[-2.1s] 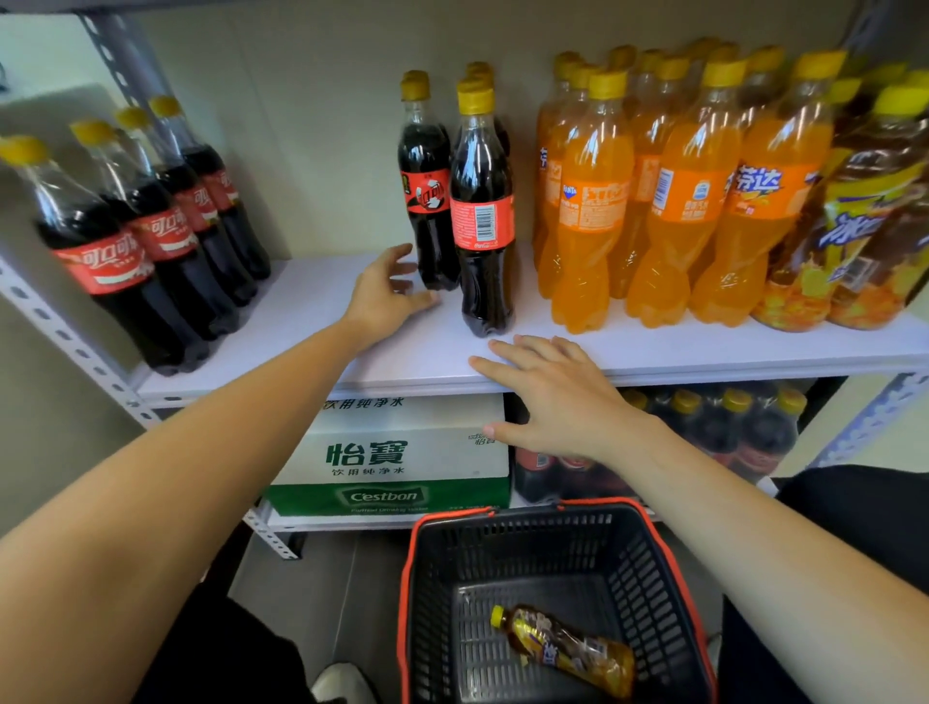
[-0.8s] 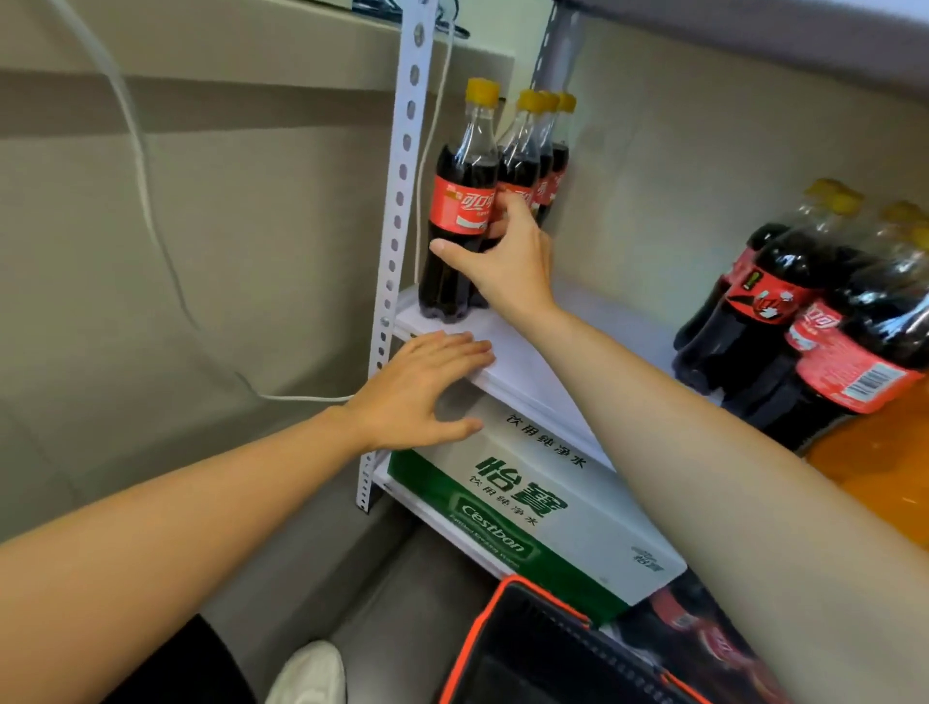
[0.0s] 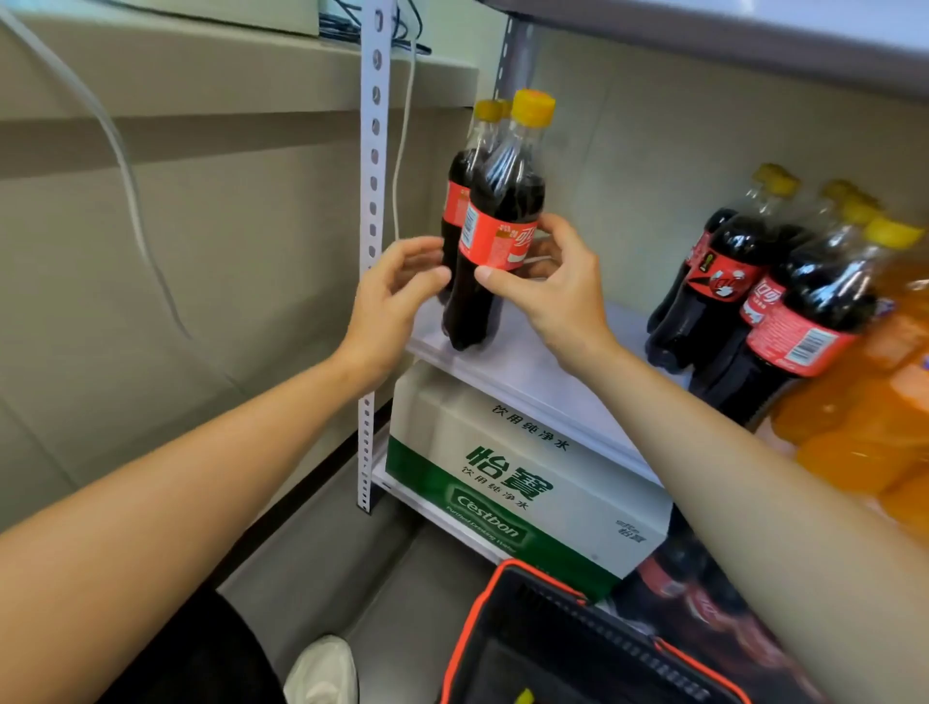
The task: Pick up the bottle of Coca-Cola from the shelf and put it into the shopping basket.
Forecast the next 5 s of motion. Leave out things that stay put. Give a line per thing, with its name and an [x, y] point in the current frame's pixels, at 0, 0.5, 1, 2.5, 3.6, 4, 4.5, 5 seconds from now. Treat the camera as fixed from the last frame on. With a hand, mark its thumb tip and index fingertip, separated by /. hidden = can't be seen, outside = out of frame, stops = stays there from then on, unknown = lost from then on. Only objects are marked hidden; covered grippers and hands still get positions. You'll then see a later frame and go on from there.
Coca-Cola bottle with yellow cap: [495, 240] [557, 312] [626, 357] [644, 426] [665, 517] [671, 515] [687, 490] [686, 444]
left hand: [444, 274]/[446, 249] [545, 280]/[549, 275] [601, 322]/[605, 310] [650, 375]/[644, 345] [667, 440]/[663, 427] [653, 396]/[686, 376] [640, 419]/[652, 387] [643, 495]/[650, 418]
right hand: [481, 272]/[512, 224] [543, 352]/[564, 293] [622, 414]/[642, 386] [621, 467]/[624, 437] [618, 529]/[637, 452] [620, 518]/[645, 454] [669, 489]/[678, 430] [697, 442]/[685, 398]

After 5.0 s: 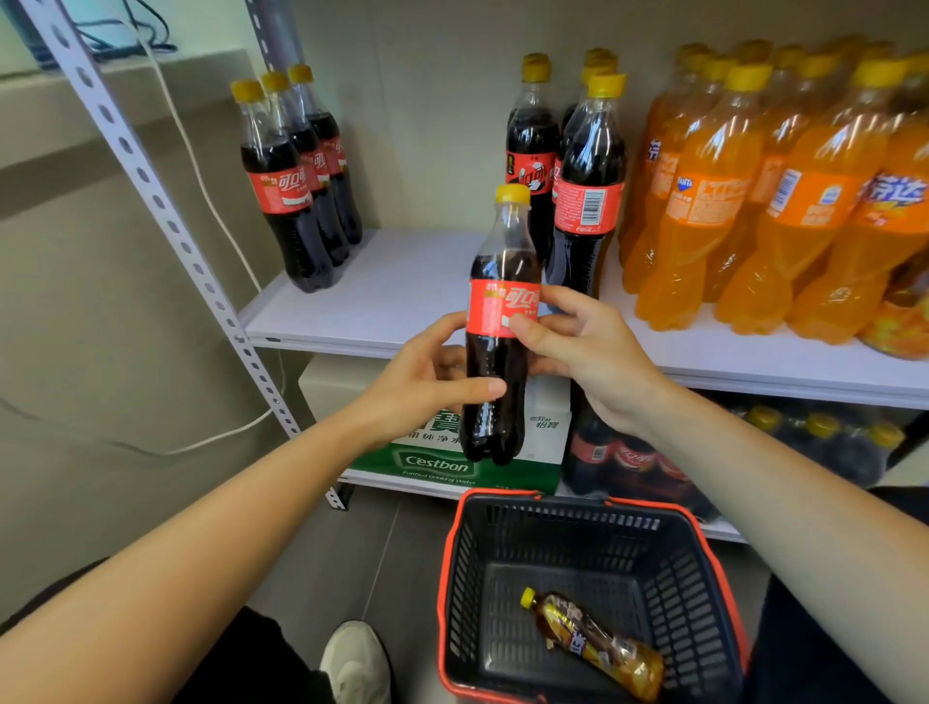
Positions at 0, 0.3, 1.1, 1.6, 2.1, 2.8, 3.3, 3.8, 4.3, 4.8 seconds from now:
Coca-Cola bottle with yellow cap: [502, 328] [455, 285] [470, 274] [461, 212] [526, 196] [538, 175] stops
Coca-Cola bottle with yellow cap: [282, 193] [282, 193] [282, 193] [282, 193] [282, 193] [282, 193] [285, 194] [368, 216] [440, 237] [450, 229]
left hand: [498, 385]/[493, 319] [464, 307]/[468, 290] [470, 295]/[476, 284] [491, 284]/[458, 222] [529, 272]/[496, 194] [372, 239]/[343, 227] [325, 249]/[285, 240] [401, 285]/[383, 256] [431, 226]/[436, 214] [435, 209]/[429, 194]
right hand: [513, 323]/[510, 290] [506, 354]/[504, 309] [515, 343]/[508, 289] [542, 332]/[531, 292] [563, 303]/[588, 268] [496, 356]/[491, 314] [471, 371]/[460, 329] [464, 362]/[472, 305] [467, 349]/[488, 307] [505, 331]/[522, 286]

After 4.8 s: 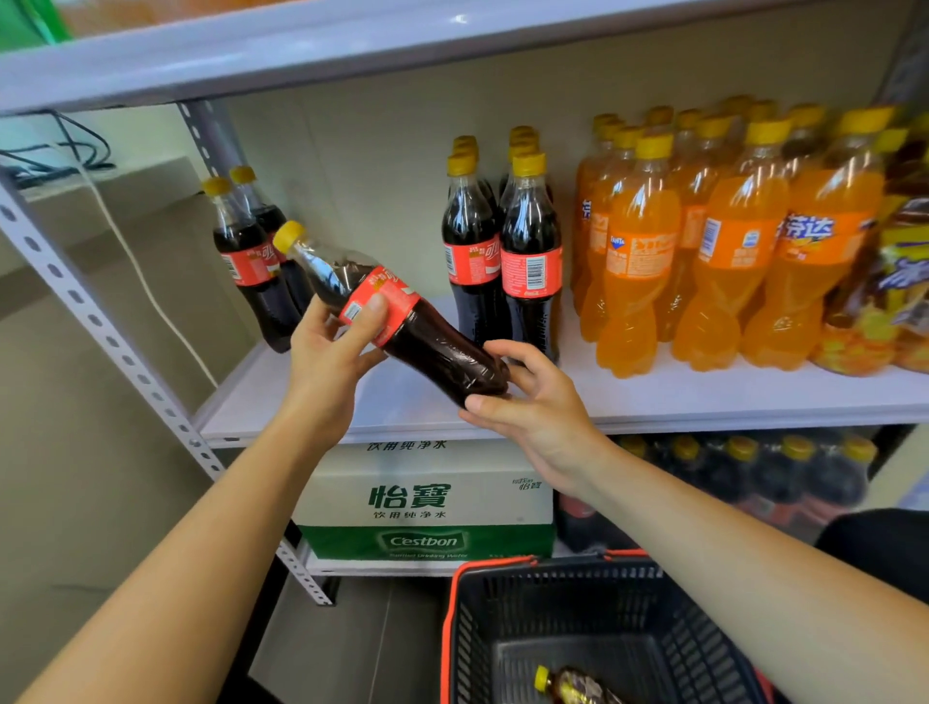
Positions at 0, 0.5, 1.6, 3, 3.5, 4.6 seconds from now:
Coca-Cola bottle with yellow cap: [395, 316] [410, 309] [423, 298] [501, 343] [539, 406] [544, 419]
left hand: [380, 296]/[373, 280] [399, 307]/[379, 280] [414, 292]/[390, 278] [469, 301]/[445, 251] [509, 309]/[506, 282] [488, 341]/[486, 315]
right hand: [467, 406]/[479, 356] [483, 395]/[502, 341] [510, 351]/[517, 295] [503, 427]/[506, 370] [534, 450]/[526, 387] [529, 419]/[533, 359]

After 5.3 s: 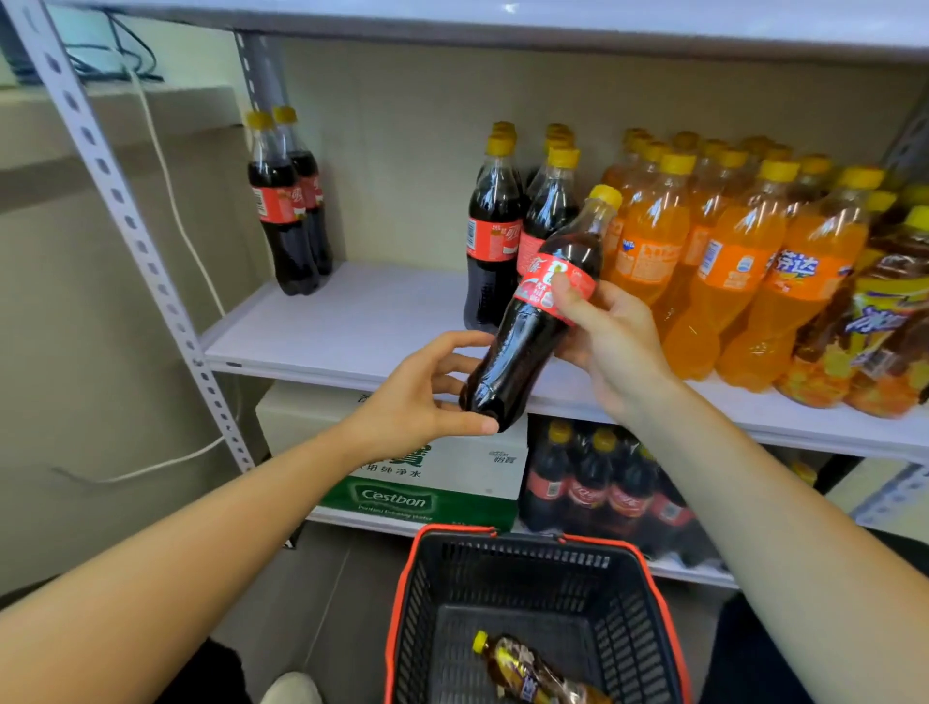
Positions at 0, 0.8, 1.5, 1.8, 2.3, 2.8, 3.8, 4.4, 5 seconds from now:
Coca-Cola bottle with yellow cap: [543, 308] [465, 269] [458, 257] [487, 258] stops
Coca-Cola bottle with yellow cap: [279, 205] [279, 205] [279, 205] [279, 205] [279, 205] [278, 208] [332, 271] [370, 340] [360, 346]
left hand: [492, 424]/[490, 341] [460, 357]/[452, 322] [467, 330]/[449, 291] [492, 333]/[473, 291] [447, 304]/[441, 283] [306, 257]/[260, 232] [371, 337]/[351, 307] [370, 342]/[358, 314] [379, 358]/[343, 319]
right hand: [550, 281]/[547, 279] [485, 317]/[506, 237] [505, 418]/[498, 368] [503, 429]/[496, 372] [490, 423]/[490, 371] [388, 377]/[373, 350] [358, 400]/[396, 336] [440, 420]/[461, 387] [437, 430]/[442, 389]

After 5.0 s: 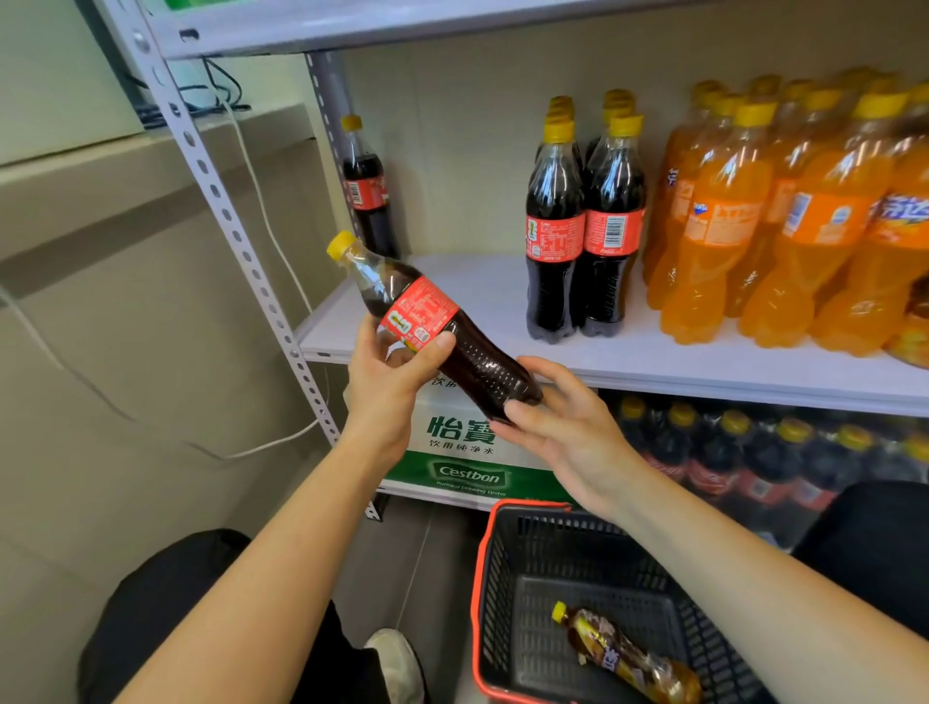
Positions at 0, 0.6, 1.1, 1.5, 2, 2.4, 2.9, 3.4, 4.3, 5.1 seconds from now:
Coca-Cola bottle with yellow cap: [436, 328] [436, 331] [443, 332] [447, 330] [523, 385] [540, 429] [542, 426] [522, 422] [469, 374] [406, 333]
left hand: [452, 338]/[416, 306] [452, 338]/[419, 310] [457, 343]/[415, 304] [446, 342]/[414, 304] [519, 397]/[494, 329] [497, 373]/[493, 334] [475, 358]/[491, 345] [477, 367]/[474, 324] [481, 420]/[475, 365] [454, 376]/[411, 331]
right hand: [510, 403]/[511, 366] [518, 400]/[515, 362] [517, 404]/[516, 366] [523, 404]/[505, 389] [509, 431]/[521, 362] [534, 476]/[534, 394] [536, 477]/[536, 393] [519, 465]/[526, 396] [515, 384]/[508, 352] [512, 394]/[496, 389]

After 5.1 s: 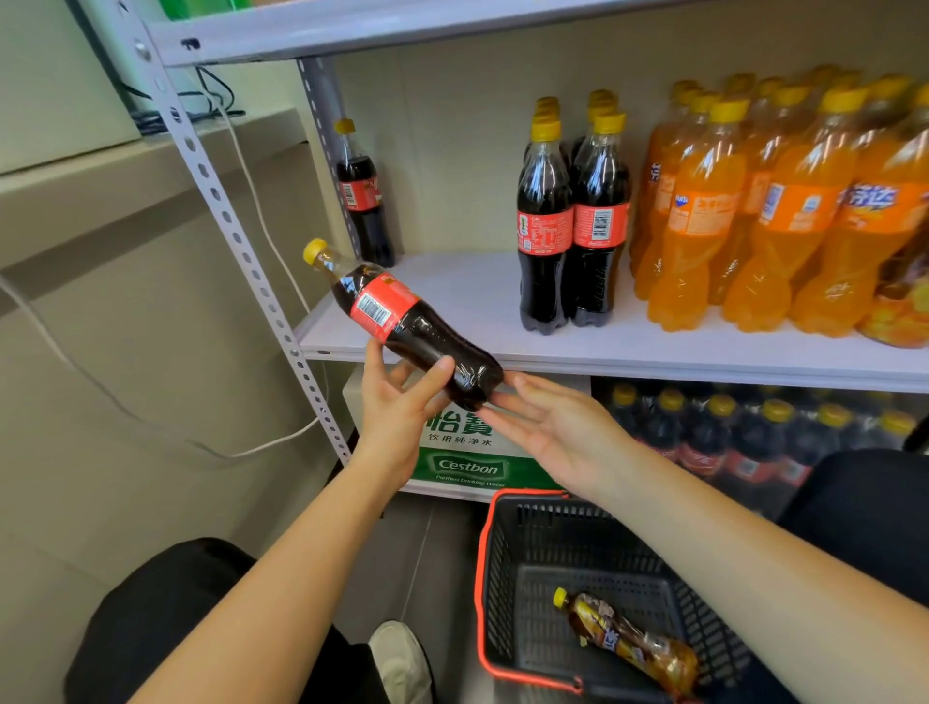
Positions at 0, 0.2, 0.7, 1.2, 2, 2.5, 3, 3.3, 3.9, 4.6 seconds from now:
Coca-Cola bottle with yellow cap: [406, 325] [409, 316] [427, 254] [453, 211] [495, 188] stops
Coca-Cola bottle with yellow cap: [360, 195] [360, 195] [360, 195] [360, 195] [360, 195] [361, 193] [393, 230] [438, 268] [494, 332] [473, 340]
left hand: [453, 366]/[410, 325] [455, 371]/[401, 315] [459, 318]/[402, 248] [474, 266]/[443, 217] [406, 245]/[387, 231] [389, 227]/[362, 216] [421, 276]/[399, 252] [464, 325]/[449, 298] [484, 342]/[463, 309] [489, 351]/[451, 310]
right hand: [509, 381]/[494, 378] [512, 379]/[489, 380] [507, 371]/[500, 339] [489, 392]/[465, 342] [461, 361]/[465, 345] [456, 352]/[465, 346] [467, 367]/[472, 330] [461, 398]/[492, 340] [545, 413]/[544, 394] [555, 393]/[522, 393]

